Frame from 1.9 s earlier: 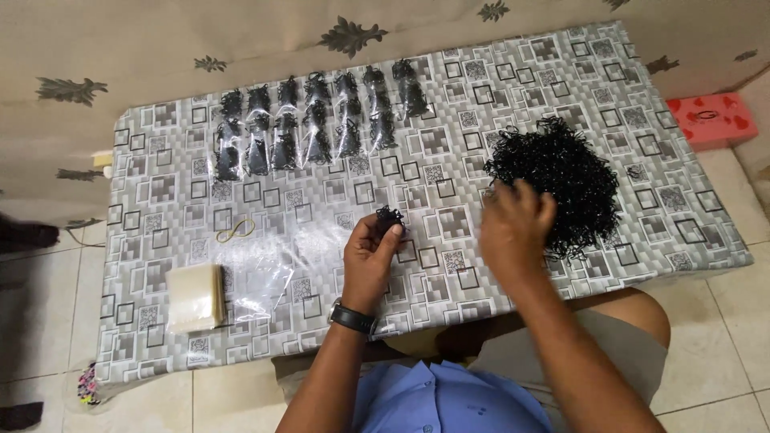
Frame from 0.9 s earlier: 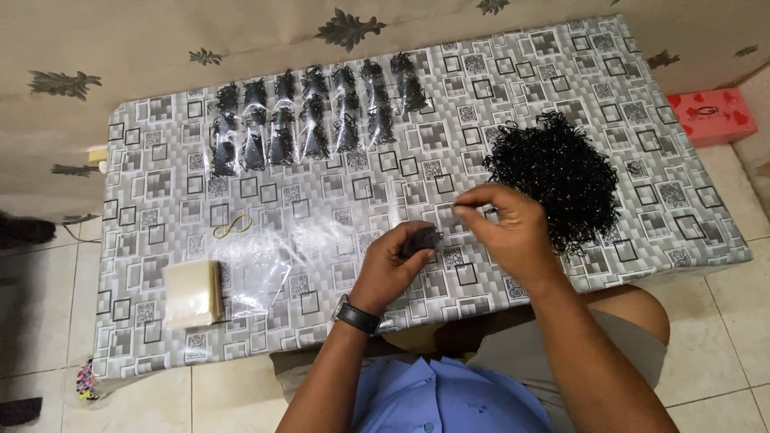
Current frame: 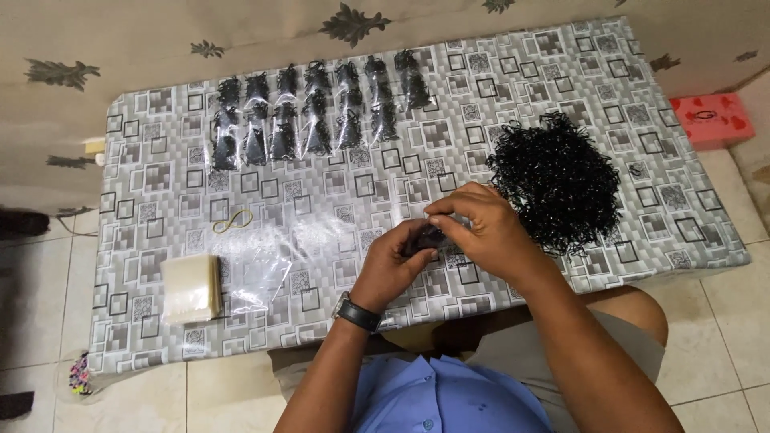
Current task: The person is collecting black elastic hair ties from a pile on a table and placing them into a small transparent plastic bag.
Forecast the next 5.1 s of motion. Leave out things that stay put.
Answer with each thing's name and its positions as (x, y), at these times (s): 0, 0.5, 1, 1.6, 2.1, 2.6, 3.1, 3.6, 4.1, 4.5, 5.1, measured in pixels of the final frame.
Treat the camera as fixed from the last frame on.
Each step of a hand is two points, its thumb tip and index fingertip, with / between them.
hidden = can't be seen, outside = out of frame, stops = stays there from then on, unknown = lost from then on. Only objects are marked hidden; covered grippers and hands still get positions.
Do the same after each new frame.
small clear plastic bag of black hair ties: (423, 238) (422, 237) (410, 231) (413, 231) (418, 239) (422, 238) (422, 234) (415, 238) (391, 201) (388, 208) (422, 136)
left hand: (434, 252)/(434, 223) (435, 251)/(434, 218) (416, 231)/(417, 221) (425, 238)/(419, 221) (426, 245)/(424, 229) (426, 242)/(424, 226) (425, 242)/(422, 223) (422, 247)/(416, 218) (403, 210)/(393, 172) (399, 219)/(387, 174) (396, 213)/(369, 163)
right hand: (437, 220)/(430, 216) (446, 216)/(424, 206) (441, 251)/(440, 229) (494, 219)/(498, 197) (460, 232)/(460, 214) (445, 233)/(440, 222) (447, 231)/(441, 233) (487, 233)/(486, 227) (488, 233)/(485, 223) (448, 232)/(445, 217) (441, 133)/(441, 133)

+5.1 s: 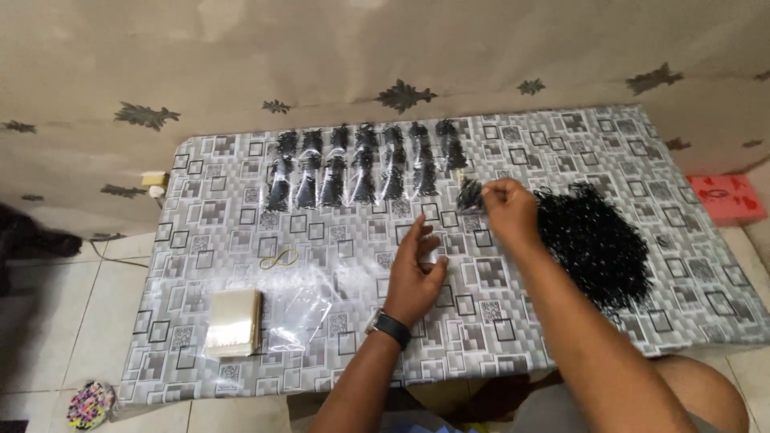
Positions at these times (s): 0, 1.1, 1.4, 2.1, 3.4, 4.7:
small clear plastic bag of black hair ties: (468, 194) (467, 170) stops
left hand: (443, 263)/(421, 214) (456, 264)/(443, 223) (449, 293)/(439, 250) (403, 315)/(402, 286) (404, 310)/(403, 283) (406, 309)/(405, 285)
right hand: (483, 192)/(482, 192) (477, 255)/(501, 231) (518, 279)/(543, 245) (565, 240)/(579, 220) (602, 238)/(599, 223) (601, 209)/(602, 192)

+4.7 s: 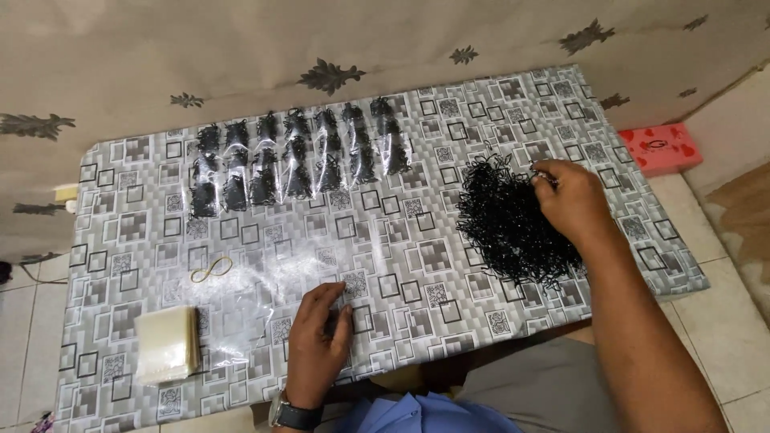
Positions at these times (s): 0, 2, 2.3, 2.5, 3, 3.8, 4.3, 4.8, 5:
small clear plastic bag: hidden hidden hidden (225, 349) (250, 315) (358, 307) (389, 274) (404, 255) (406, 258)
right hand: (535, 183)/(536, 165) (521, 202)/(516, 193) (517, 190)/(524, 188) (524, 198)/(519, 184) (517, 214)/(513, 202) (444, 223)/(451, 187) (407, 277)/(404, 244) (414, 254)/(415, 246) (420, 257)/(421, 247)

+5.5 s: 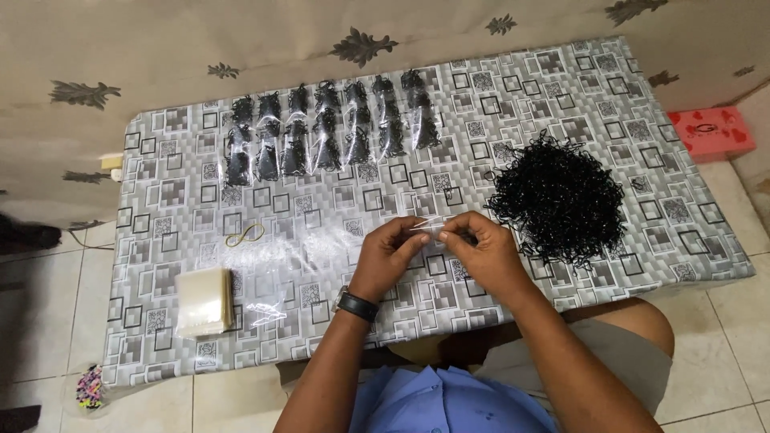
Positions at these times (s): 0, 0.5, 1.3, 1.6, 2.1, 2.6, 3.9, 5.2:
small clear plastic bag: (431, 232) (418, 235) (422, 237) (420, 233) (427, 246) (406, 235) (415, 236) (423, 238)
left hand: (427, 238)/(425, 220) (411, 234)/(412, 205) (398, 223)/(417, 215) (439, 257)/(419, 199) (436, 255)/(439, 215) (422, 236)/(407, 206) (437, 247)/(412, 209) (436, 256)/(420, 209)
right hand: (440, 238)/(440, 233) (436, 239)/(425, 228) (434, 234)/(414, 225) (442, 246)/(432, 224) (431, 256)/(419, 233) (460, 217)/(451, 202) (439, 212)/(435, 206) (437, 228)/(433, 219)

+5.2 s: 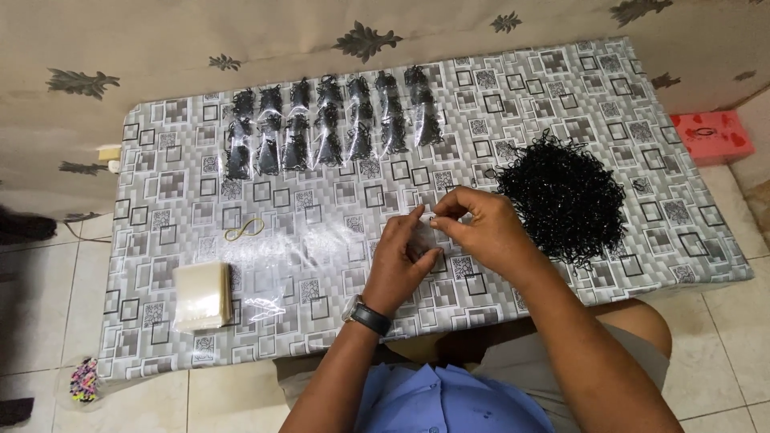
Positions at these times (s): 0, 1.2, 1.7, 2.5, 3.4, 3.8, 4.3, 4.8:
small clear plastic bag: (423, 235) (416, 226) (412, 228) (414, 229) (415, 225) (408, 224) (407, 221) (414, 226)
small bunch of black hair ties: hidden hidden hidden hidden hidden hidden (502, 191) (452, 199)
left hand: (436, 253)/(421, 205) (430, 235)/(413, 190) (430, 236)/(413, 189) (430, 238)/(414, 191) (430, 237)/(413, 189) (429, 233)/(407, 184) (426, 230)/(404, 185) (432, 238)/(414, 188)
right hand: (438, 224)/(433, 215) (430, 209)/(417, 201) (501, 203)/(496, 191) (451, 201)/(452, 192) (432, 207)/(425, 202) (447, 215)/(442, 192) (503, 204)/(505, 187) (458, 201)/(456, 189)

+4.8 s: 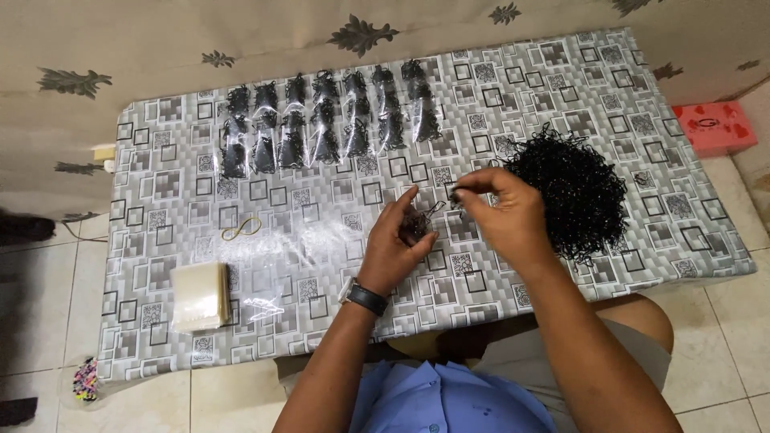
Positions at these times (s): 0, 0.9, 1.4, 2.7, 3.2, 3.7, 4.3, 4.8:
small clear plastic bag: (415, 224) (416, 221) (409, 218) (392, 214) (403, 216) (405, 217) (410, 218) (411, 218)
small bunch of black hair ties: (454, 196) (423, 209) hidden hidden hidden hidden hidden hidden
left hand: (433, 236)/(414, 185) (430, 234)/(411, 182) (428, 231)/(404, 180) (416, 221)/(382, 177) (422, 227)/(393, 181) (424, 228)/(397, 182) (428, 230)/(403, 181) (428, 230)/(403, 182)
right hand: (459, 198)/(457, 185) (444, 200)/(426, 194) (439, 229)/(428, 217) (434, 208)/(432, 193) (528, 188)/(531, 177) (537, 221)/(545, 204) (545, 195)/(545, 188) (563, 216)/(555, 208)

